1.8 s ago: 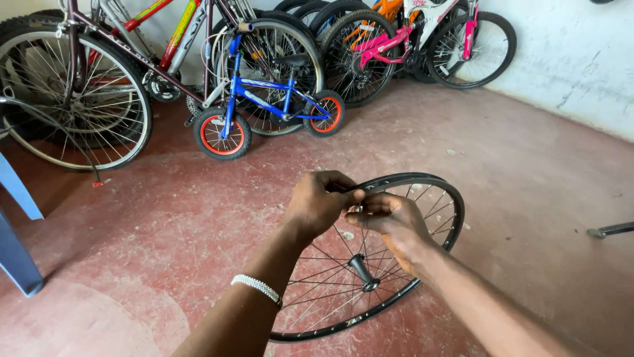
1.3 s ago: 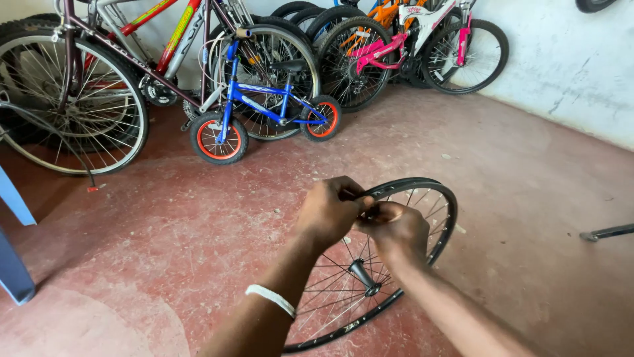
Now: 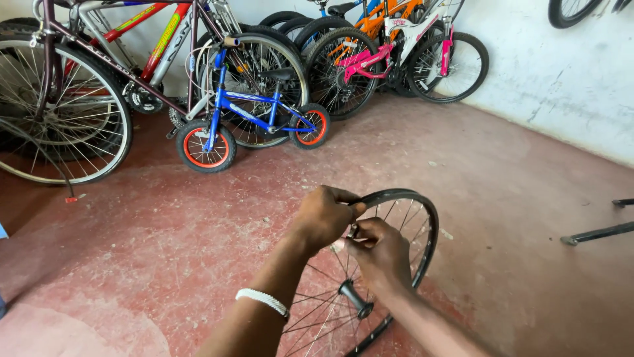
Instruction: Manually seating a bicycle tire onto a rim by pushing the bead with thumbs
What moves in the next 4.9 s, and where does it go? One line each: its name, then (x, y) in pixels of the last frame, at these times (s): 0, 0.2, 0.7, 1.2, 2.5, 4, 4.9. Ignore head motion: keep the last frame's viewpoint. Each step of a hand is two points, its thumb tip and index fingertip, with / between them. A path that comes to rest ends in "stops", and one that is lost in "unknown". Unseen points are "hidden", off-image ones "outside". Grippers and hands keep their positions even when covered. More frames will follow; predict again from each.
left hand: (358, 209)/(359, 208) (349, 208)/(349, 209) (349, 206)/(352, 207) (343, 205)/(347, 205) (355, 209)/(356, 203) (363, 212)/(349, 216) (357, 217)/(352, 215)
right hand: (347, 249)/(351, 231) (337, 247)/(344, 224) (340, 241)/(345, 223) (335, 238)/(339, 219) (341, 235)/(350, 224) (361, 239)/(360, 249) (360, 229)/(352, 218)

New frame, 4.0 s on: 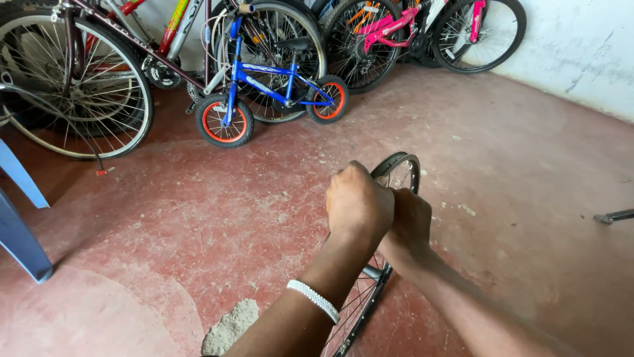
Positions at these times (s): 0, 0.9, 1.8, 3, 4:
left hand: (381, 185)/(366, 189) (375, 189)/(369, 187) (377, 189)/(365, 195) (370, 187)/(364, 185) (380, 185)/(379, 182)
right hand: (377, 213)/(376, 223) (377, 202)/(368, 191) (377, 205)/(367, 198) (367, 203)/(372, 203) (395, 181)/(386, 175)

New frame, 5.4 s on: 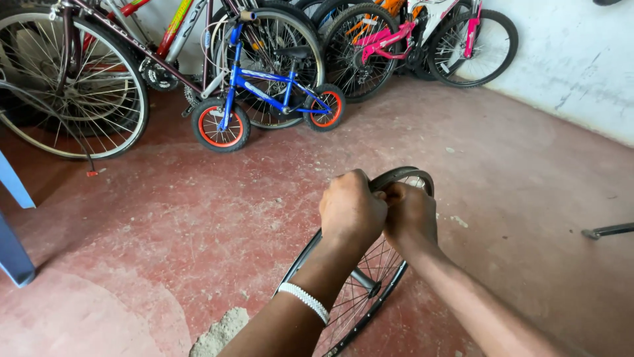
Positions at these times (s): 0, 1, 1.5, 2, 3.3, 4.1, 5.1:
black spoked bicycle wheel without tire: (363, 279) (368, 281) (366, 280) (365, 278) (367, 281) (375, 273) (349, 274)
small round metal spoke wrench: hidden hidden hidden hidden hidden (400, 211) (365, 206)
left hand: (378, 199)/(366, 199) (387, 200)/(369, 197) (383, 198)/(368, 194) (380, 200)/(359, 189) (398, 213)/(397, 190) (376, 213)/(364, 202) (346, 201)/(352, 181)
right hand: (379, 195)/(376, 201) (381, 198)/(380, 213) (380, 194)/(380, 208) (377, 197)/(370, 203) (407, 201)/(408, 197) (400, 220)/(408, 219) (370, 216)/(369, 204)

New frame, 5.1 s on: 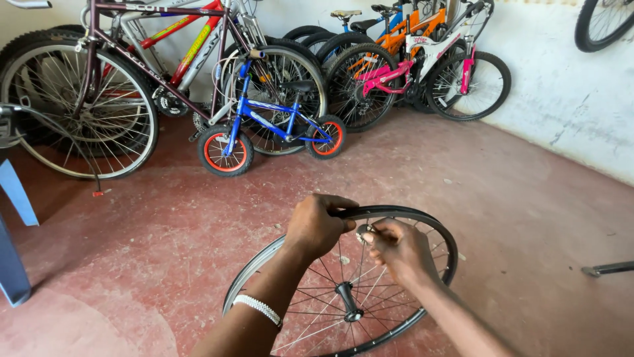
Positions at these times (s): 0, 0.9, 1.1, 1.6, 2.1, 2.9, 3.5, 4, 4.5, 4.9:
black spoked bicycle wheel without tire: (348, 301) (351, 300) (350, 300) (356, 303) (361, 302) (364, 290) stops
small round metal spoke wrench: (365, 233) (370, 226) (370, 225) (377, 236) (393, 233) (389, 238) (397, 241) (370, 227) stops
left hand: (347, 229)/(352, 209) (349, 227)/(355, 216) (352, 226)/(357, 214) (366, 231)/(367, 215) (381, 231)/(381, 224) (387, 223)/(382, 212) (375, 216)/(376, 209) (370, 212)/(373, 207) (375, 215)/(376, 207) (378, 216)/(379, 209)
right hand: (369, 243)/(369, 232) (372, 238)/(369, 226) (371, 236)/(368, 216) (381, 232)/(369, 227) (378, 224)/(382, 239) (389, 233)/(385, 233) (399, 236)/(403, 237) (371, 239)/(371, 230) (374, 238)/(371, 226) (381, 234)/(372, 230)

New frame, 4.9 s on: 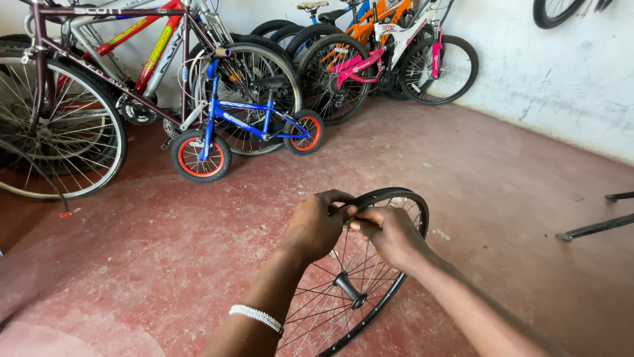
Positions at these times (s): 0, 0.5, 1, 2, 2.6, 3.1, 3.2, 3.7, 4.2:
small round metal spoke wrench: (349, 223) (348, 221) (349, 222) hidden hidden hidden hidden (365, 229) (365, 237)
left hand: (354, 211)/(355, 204) (353, 210)/(356, 202) (355, 209)/(356, 203) (348, 214)/(342, 224) (362, 220)/(354, 230) (363, 232)/(355, 240) (355, 228)/(345, 227) (355, 218)/(347, 230) (350, 212)/(343, 223)
right hand: (359, 229)/(351, 226) (357, 229)/(348, 226) (358, 223)/(353, 219) (347, 220)/(355, 227) (361, 225)/(368, 246) (358, 226)/(363, 222) (350, 225)/(353, 226) (365, 234)/(367, 236) (365, 236)/(369, 247)

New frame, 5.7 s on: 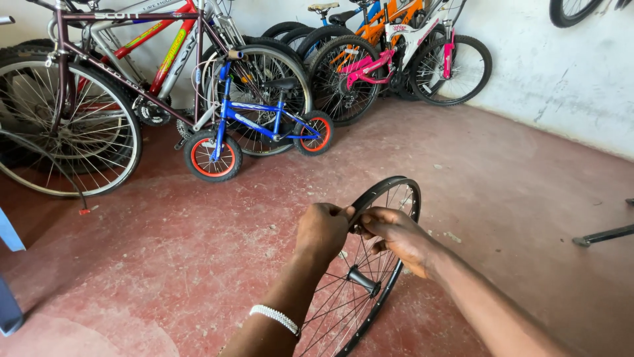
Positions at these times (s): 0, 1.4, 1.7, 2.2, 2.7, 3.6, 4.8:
left hand: (348, 213)/(349, 221) (339, 218)/(338, 216) (348, 216)/(347, 214) (343, 219)/(342, 217) (341, 215)/(343, 216) (367, 218)/(336, 220) (344, 216)/(345, 224)
right hand: (363, 223)/(355, 220) (353, 238)/(353, 214) (363, 235)/(352, 224) (347, 239)/(347, 216) (347, 220)/(345, 223) (364, 213)/(381, 223) (375, 236)/(372, 225)

